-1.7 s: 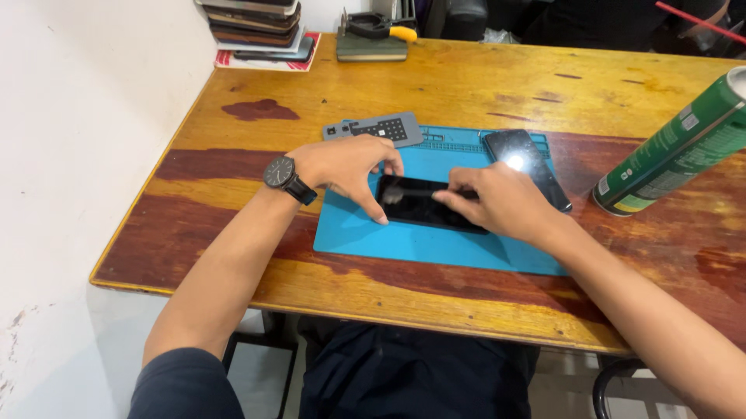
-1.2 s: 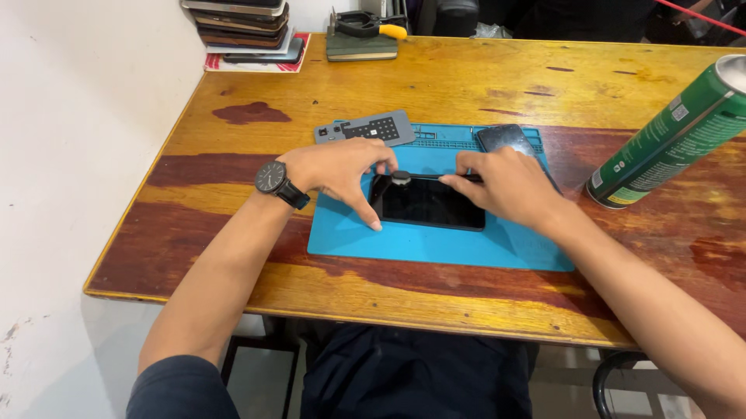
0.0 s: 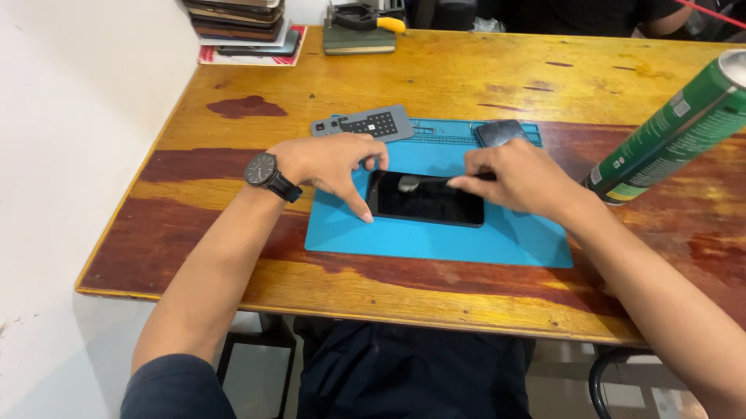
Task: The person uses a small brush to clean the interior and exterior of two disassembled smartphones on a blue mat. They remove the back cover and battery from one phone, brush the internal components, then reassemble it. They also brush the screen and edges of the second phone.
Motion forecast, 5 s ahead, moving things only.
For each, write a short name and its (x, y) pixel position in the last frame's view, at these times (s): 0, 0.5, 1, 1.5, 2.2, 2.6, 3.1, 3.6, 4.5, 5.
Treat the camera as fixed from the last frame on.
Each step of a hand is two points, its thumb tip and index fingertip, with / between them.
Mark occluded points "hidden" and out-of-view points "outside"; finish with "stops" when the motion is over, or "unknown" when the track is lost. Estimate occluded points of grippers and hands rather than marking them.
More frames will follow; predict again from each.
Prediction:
small black brush: (455, 182) (456, 183) (433, 199) (460, 179) (470, 175) (463, 196) (485, 186) (476, 179) (459, 201) (497, 193)
black smartphone: (427, 199) (425, 196) (421, 196) (423, 197) (422, 195) (412, 196) (409, 195) stops
left hand: (364, 221)/(375, 170) (376, 223)/(394, 169) (370, 224)/(395, 169) (385, 224)/(404, 170) (393, 219)/(403, 169) (380, 217)/(392, 170) (377, 217)/(390, 167) (377, 219)/(386, 169) (354, 218)/(366, 165) (353, 217)/(362, 166)
right hand: (453, 186)/(476, 181) (453, 188)/(485, 182) (434, 200)/(468, 195) (461, 187)/(493, 187) (472, 182)/(509, 181) (471, 199)/(510, 190) (486, 196)/(524, 194) (475, 188)/(515, 186) (465, 206)/(503, 198) (503, 202)/(539, 196)

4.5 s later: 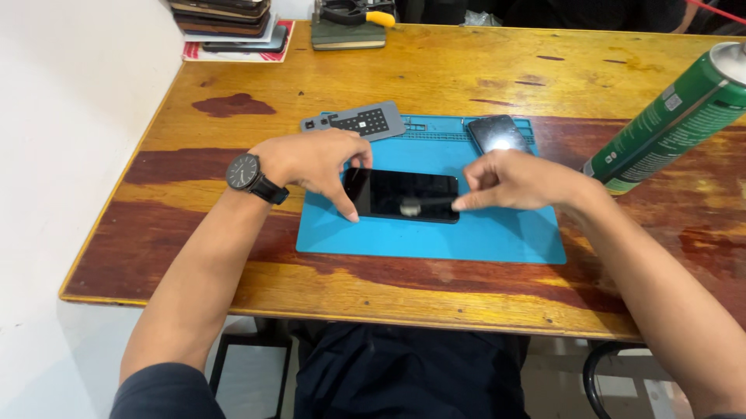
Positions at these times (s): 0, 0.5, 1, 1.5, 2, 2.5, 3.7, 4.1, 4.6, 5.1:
small black brush: (455, 201) (493, 193) (473, 169) (463, 165) (481, 112) (456, 151) (494, 131) (487, 129) (464, 117) (445, 134)
black smartphone: (401, 196) (400, 195) (406, 189) (417, 162) (433, 144) (429, 183) (358, 126) (342, 121) (352, 122) (352, 122)
blue smartphone body: (501, 140) (501, 140) (501, 140) (501, 140) (501, 140) (501, 140) (503, 165) (500, 162) (472, 162) (435, 177)
blue phone back cover: hidden hidden hidden hidden hidden hidden hidden hidden (473, 162) (438, 178)
left hand: (349, 221)/(360, 167) (348, 220)/(357, 167) (354, 209)/(361, 163) (377, 120)/(374, 141) (381, 141)/(384, 127) (374, 206)/(393, 147) (329, 158)/(311, 110) (318, 161)/(296, 122) (372, 138)/(347, 74) (437, 150)/(431, 105)
right hand: (461, 206)/(499, 198) (499, 202)/(535, 196) (480, 208)/(479, 183) (457, 180)/(460, 178) (475, 140)/(464, 149) (459, 165)/(459, 180) (486, 170)/(530, 155) (482, 170)/(520, 150) (467, 158)/(460, 140) (436, 178)/(433, 167)

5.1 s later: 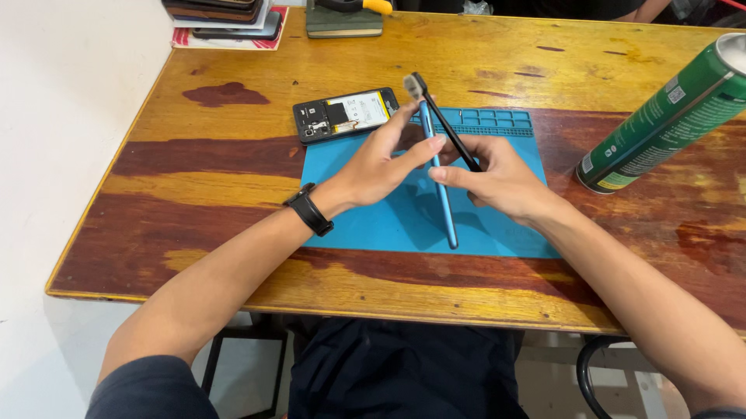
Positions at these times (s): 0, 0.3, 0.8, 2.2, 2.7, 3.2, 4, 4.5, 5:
small black brush: (446, 127) (490, 97) (483, 149) (489, 157) stops
blue smartphone body: (439, 172) (435, 177) (439, 185) (460, 187) (454, 186) (446, 184) (464, 177) (447, 161) (452, 164)
blue phone back cover: (437, 172) (432, 177) (434, 184) (454, 189) (449, 187) (440, 184) (454, 177) (438, 161) (453, 164)
left hand: (438, 144)/(431, 98) (429, 150)/(431, 99) (429, 165)/(435, 119) (456, 213)/(467, 92) (449, 209)/(456, 95) (441, 205)/(449, 92) (461, 185)/(440, 103) (420, 119)/(417, 107) (415, 102)/(434, 99)
right hand: (435, 173)/(432, 161) (490, 113)/(503, 118) (507, 159)/(494, 145) (466, 172)/(461, 109) (458, 167)/(452, 108) (449, 193)/(435, 109) (471, 185)/(443, 103) (430, 200)/(438, 123) (443, 188)/(417, 144)

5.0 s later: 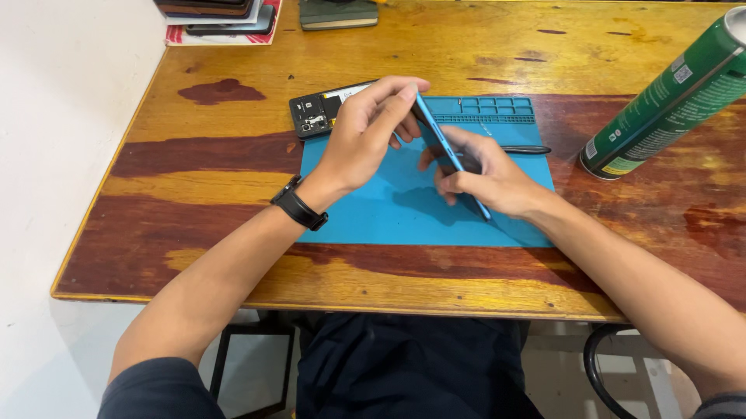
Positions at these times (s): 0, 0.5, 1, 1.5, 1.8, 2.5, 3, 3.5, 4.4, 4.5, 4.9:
blue smartphone body: (448, 156) (436, 133) (438, 159) (458, 185) (455, 189) (457, 185) (456, 186) (463, 193) (438, 158) stops
blue phone back cover: (450, 156) (435, 133) (434, 159) (454, 187) (450, 192) (454, 188) (452, 187) (458, 193) (434, 158) stops
left hand: (408, 93)/(428, 89) (412, 105)/(416, 71) (419, 117)/(440, 66) (452, 178)/(472, 134) (453, 175)/(470, 144) (449, 197)/(471, 144) (445, 197)/(468, 147) (455, 197)/(465, 159) (423, 138)/(456, 127) (413, 134)/(451, 114) (420, 138)/(453, 129)
right hand: (441, 181)/(413, 137) (435, 150)/(461, 97) (445, 159)/(440, 124) (462, 199)/(446, 126) (462, 201)/(443, 120) (463, 195)/(447, 124) (468, 183)/(451, 142) (482, 180)/(469, 163) (438, 189)/(454, 79) (435, 187)/(447, 79) (445, 170)/(442, 88)

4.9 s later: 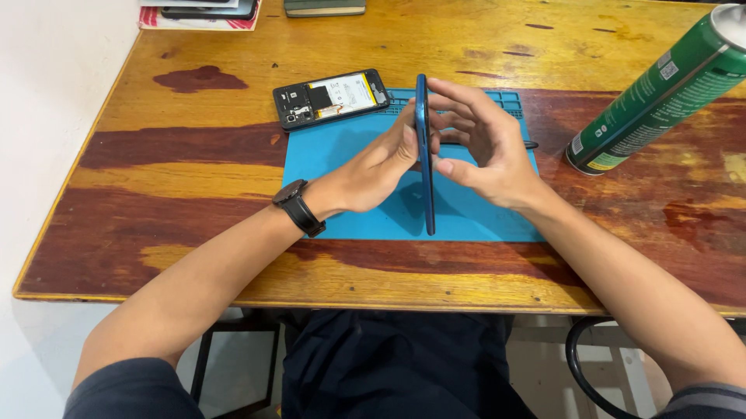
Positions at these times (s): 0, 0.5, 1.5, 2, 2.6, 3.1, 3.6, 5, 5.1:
blue smartphone body: (427, 154) (426, 155) (424, 137) (423, 137) (414, 133) (438, 118) (446, 123) (432, 111) (429, 116)
blue phone back cover: (424, 154) (422, 155) (416, 138) (414, 138) (400, 140) (399, 138) (385, 118) (335, 172) (335, 172)
left hand: (411, 132)/(444, 124) (412, 138)/(441, 104) (394, 95)/(452, 116) (389, 93)/(445, 122) (410, 110)/(419, 116) (404, 98)/(417, 97) (383, 88)/(406, 95) (397, 145)/(387, 101) (400, 139)/(388, 111)
right hand: (436, 166)/(434, 82) (433, 169)/(434, 84) (422, 180)/(440, 71) (423, 208)/(441, 85) (434, 197)/(432, 94) (441, 153)/(447, 91) (437, 131)/(453, 113) (426, 160)/(459, 91) (424, 164)/(455, 93)

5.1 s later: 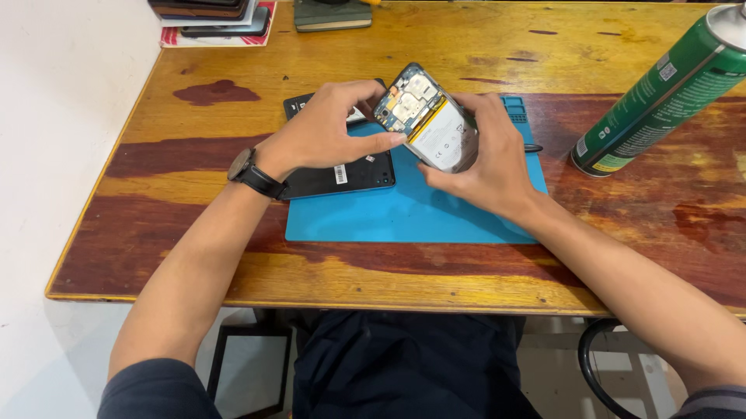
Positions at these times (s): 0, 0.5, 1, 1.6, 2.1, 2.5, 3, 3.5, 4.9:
small black brush: (532, 148) (532, 148) (532, 148) (532, 148) (532, 148) (532, 148) (532, 148) (532, 148) (467, 153)
blue smartphone body: (428, 119) (418, 132) (430, 202) (424, 206) (431, 130) (417, 138) (417, 153) (422, 200) (427, 194)
left hand: (399, 142)/(388, 116) (400, 140)/(376, 126) (338, 198)/(342, 141) (347, 181)/(354, 120) (426, 144)/(416, 86) (416, 165)/(416, 97) (391, 144)/(406, 105) (365, 235)/(378, 176) (379, 222)/(380, 170)
right hand: (424, 166)/(452, 96) (420, 180)/(440, 109) (446, 236)/(416, 180) (452, 236)/(413, 189) (427, 159)/(427, 112) (412, 181)/(424, 117) (420, 196)/(421, 135) (448, 233)/(420, 177) (471, 154)/(495, 155)

